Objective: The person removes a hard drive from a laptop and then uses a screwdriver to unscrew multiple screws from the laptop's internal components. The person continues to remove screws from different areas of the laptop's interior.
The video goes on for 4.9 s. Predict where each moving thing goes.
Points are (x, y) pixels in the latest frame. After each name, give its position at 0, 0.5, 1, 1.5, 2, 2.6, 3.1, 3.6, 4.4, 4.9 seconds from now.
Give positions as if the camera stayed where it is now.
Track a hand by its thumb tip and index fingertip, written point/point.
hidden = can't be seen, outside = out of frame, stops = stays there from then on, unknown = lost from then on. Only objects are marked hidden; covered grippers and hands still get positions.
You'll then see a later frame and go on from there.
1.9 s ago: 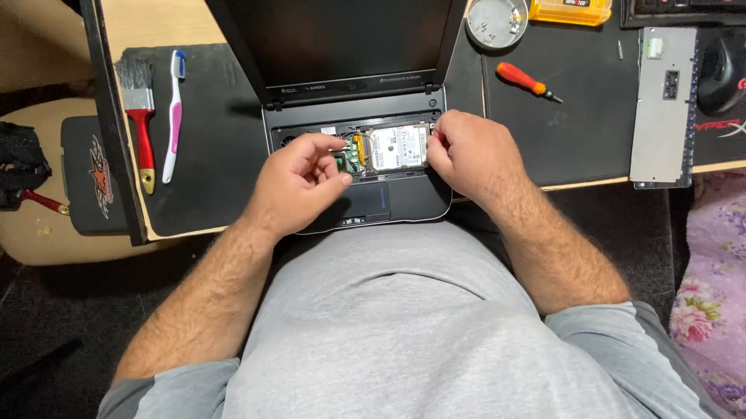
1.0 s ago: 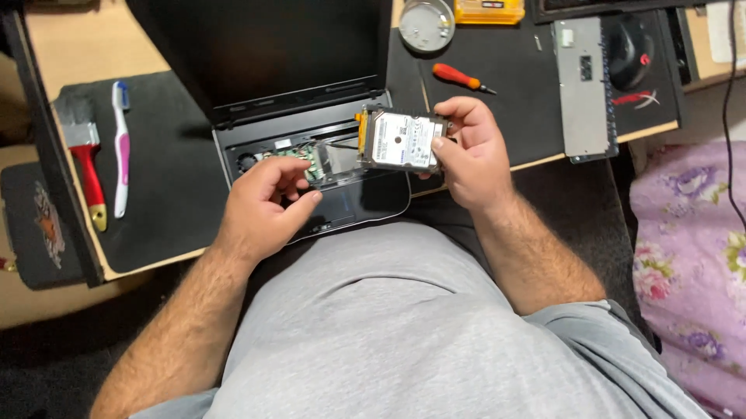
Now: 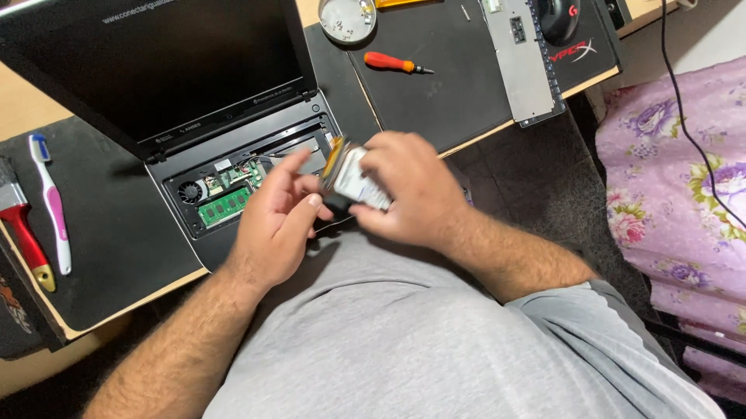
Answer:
laptop hard drive with white label: (353, 179) (485, 89) (486, 88) (490, 85) (493, 91) stops
red and orange screwdriver: (396, 64) (396, 64) (396, 64) (396, 64) (396, 64) (394, 70) (366, 94) (327, 110) (330, 104) (320, 107)
left hand: (313, 201)/(308, 154) (143, 208)/(136, 191) (172, 207)/(171, 197) (184, 207)/(181, 200) (183, 200)/(178, 192) (185, 207)/(183, 197) (168, 197)/(155, 184) (169, 190)/(163, 188) (326, 118)/(337, 105) (337, 112)/(320, 109)
right hand: (356, 207)/(362, 165) (468, 106)/(496, 84) (471, 106)/(496, 87) (474, 102)/(495, 86) (356, 154)/(354, 136) (394, 79)/(392, 51) (370, 103)/(378, 63) (324, 117)/(325, 96) (335, 97)/(317, 94) (324, 102)/(312, 94)

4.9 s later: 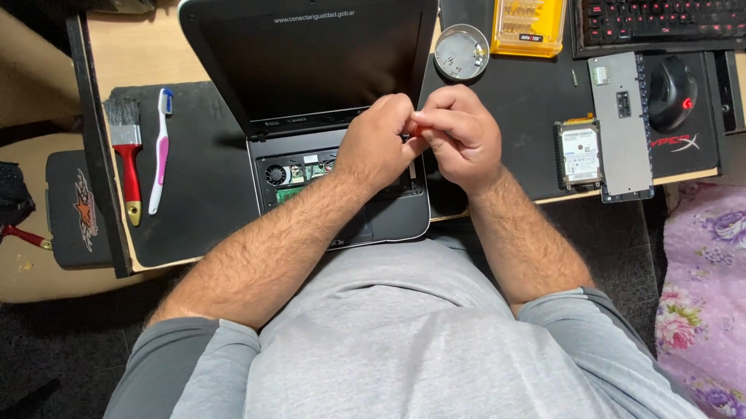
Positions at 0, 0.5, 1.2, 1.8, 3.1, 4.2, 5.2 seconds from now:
red and orange screwdriver: (414, 128) (425, 136) (421, 132) (423, 131) (447, 130) (430, 113) (416, 113)
left hand: (424, 136)/(410, 129) (425, 139)/(420, 136) (411, 144)/(421, 127) (397, 175)/(391, 150) (400, 186)/(378, 187) (396, 174)/(378, 182) (392, 181)/(375, 188)
right hand: (423, 126)/(415, 116) (424, 143)/(416, 122) (439, 122)/(416, 119) (424, 130)/(419, 117) (448, 134)/(459, 118) (428, 116)/(433, 110) (421, 113)/(420, 104)

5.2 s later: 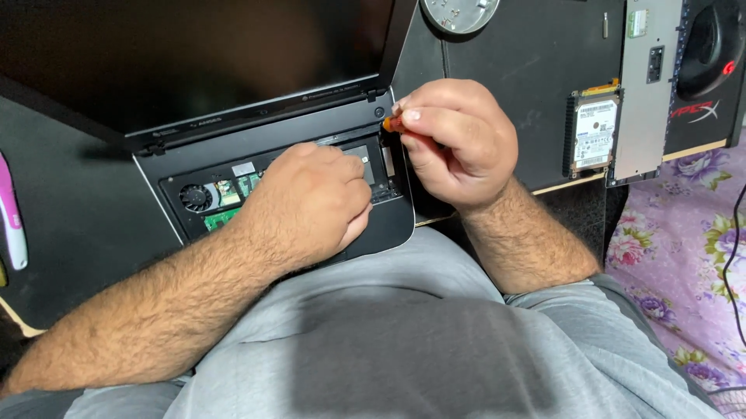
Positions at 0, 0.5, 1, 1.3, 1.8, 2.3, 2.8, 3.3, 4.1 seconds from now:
right hand: (406, 131)/(406, 120) (411, 133)/(395, 128) (403, 130)/(400, 123) (411, 147)/(397, 138) (425, 132)/(405, 123) (421, 128)/(407, 129) (411, 131)/(404, 130) (406, 141)/(403, 139) (423, 128)/(404, 129)

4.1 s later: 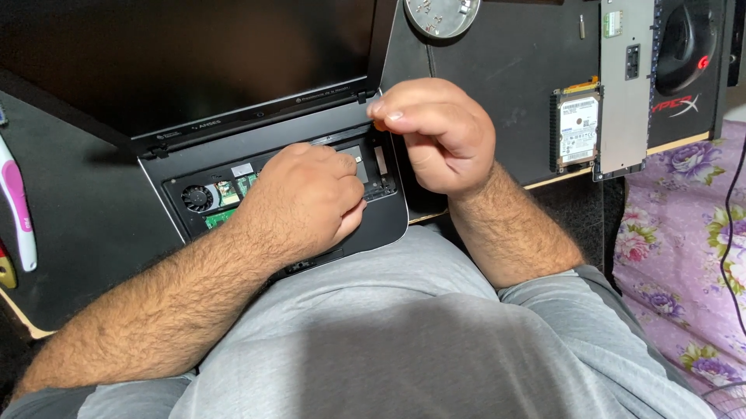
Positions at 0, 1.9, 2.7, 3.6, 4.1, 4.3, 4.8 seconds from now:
red and orange screwdriver: (382, 122) (434, 85) (425, 137) (421, 129) (418, 124) (424, 112) (415, 158)
right hand: (409, 123)/(390, 123) (424, 83)/(414, 64) (396, 140)/(382, 81) (398, 133)/(386, 84) (390, 124)/(375, 69) (399, 109)/(393, 66) (455, 190)/(440, 192)

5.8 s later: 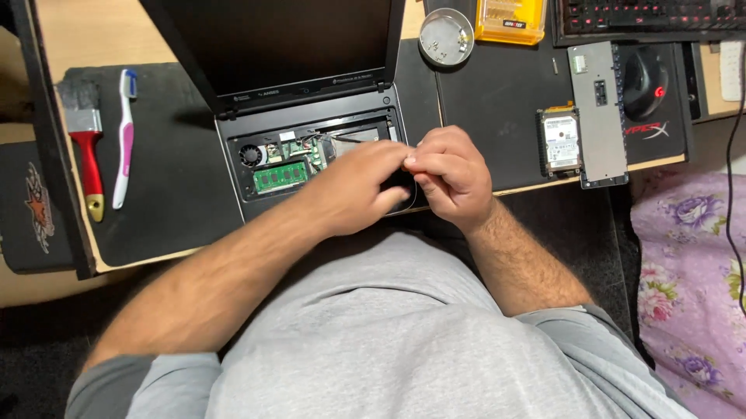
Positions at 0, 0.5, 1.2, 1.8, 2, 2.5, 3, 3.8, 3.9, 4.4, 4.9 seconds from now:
red and orange screwdriver: (411, 164) (417, 168) (417, 162) (414, 163) (415, 157) (411, 163) (413, 159) (409, 166) (410, 162) (415, 160) (425, 156)
left hand: (406, 188)/(413, 162) (419, 168)/(418, 164) (417, 170)/(419, 162) (417, 170)/(415, 162) (418, 169)/(416, 161) (421, 172)/(414, 160) (422, 171)/(414, 164) (415, 173)/(409, 163) (417, 172)/(412, 165) (417, 169)/(413, 165) (377, 134)/(389, 132)
right hand: (415, 174)/(405, 161) (428, 163)/(410, 162) (427, 164)/(410, 153) (411, 174)/(413, 157) (411, 166)/(411, 150) (411, 166)/(403, 152) (416, 163)/(404, 150) (408, 168)/(405, 156) (412, 163)/(404, 152) (409, 164)/(404, 152) (426, 154)/(427, 142)

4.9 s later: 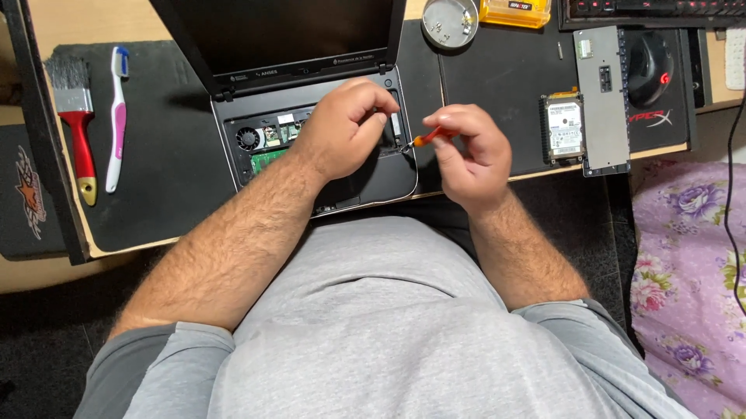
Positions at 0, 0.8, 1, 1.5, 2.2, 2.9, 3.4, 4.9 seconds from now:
red and orange screwdriver: (430, 136) (434, 137) (444, 132) (436, 134) (426, 154) (447, 79) (459, 34) (325, 153)
left hand: (381, 115)/(392, 112) (407, 145)/(402, 147) (407, 144)/(403, 146) (410, 146)/(410, 140) (409, 144)/(410, 150) (408, 135)/(407, 135) (404, 139)/(395, 149) (277, 170)/(271, 168)
right hand: (431, 134)/(432, 121) (444, 140)/(447, 129) (455, 134)/(459, 125) (452, 137)/(456, 128) (404, 152)/(399, 137) (438, 90)/(435, 92) (451, 32)/(448, 24) (319, 163)/(314, 147)

